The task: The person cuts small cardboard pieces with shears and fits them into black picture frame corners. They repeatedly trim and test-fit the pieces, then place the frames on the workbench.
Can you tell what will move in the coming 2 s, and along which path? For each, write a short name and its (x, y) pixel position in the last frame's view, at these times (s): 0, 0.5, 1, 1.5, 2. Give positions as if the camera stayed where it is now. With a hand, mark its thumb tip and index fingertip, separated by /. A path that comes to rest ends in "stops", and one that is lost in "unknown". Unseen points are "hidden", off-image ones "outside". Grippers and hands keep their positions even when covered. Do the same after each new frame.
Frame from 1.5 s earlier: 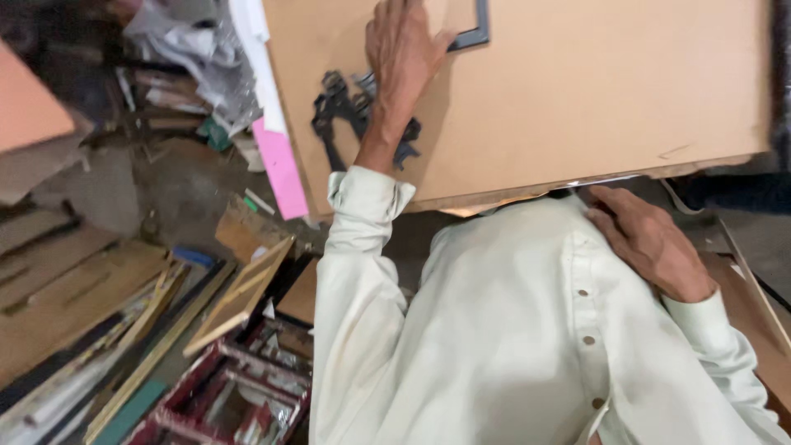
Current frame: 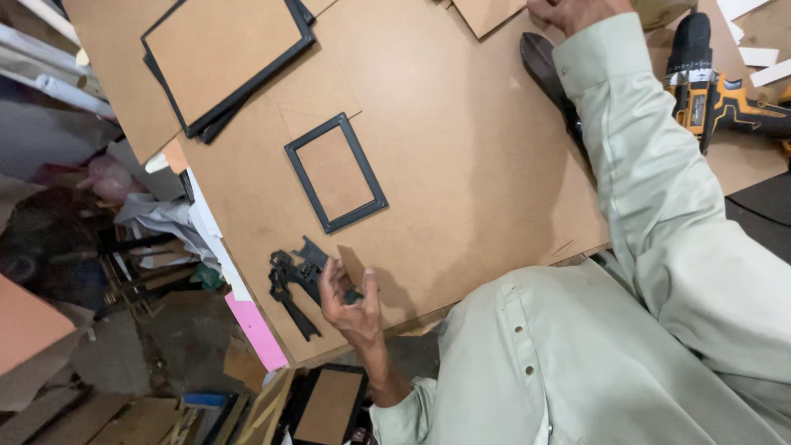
small brown cardboard piece: (350, 268) (414, 270) (398, 280) (477, 229) (471, 247)
larger brown cardboard sheet: (488, 14) (481, 60) (474, 102) (526, 233) (508, 261)
left hand: (367, 269)/(331, 257) (429, 275)/(396, 255) (416, 285)/(377, 268) (482, 246)/(454, 213) (455, 265)/(420, 226)

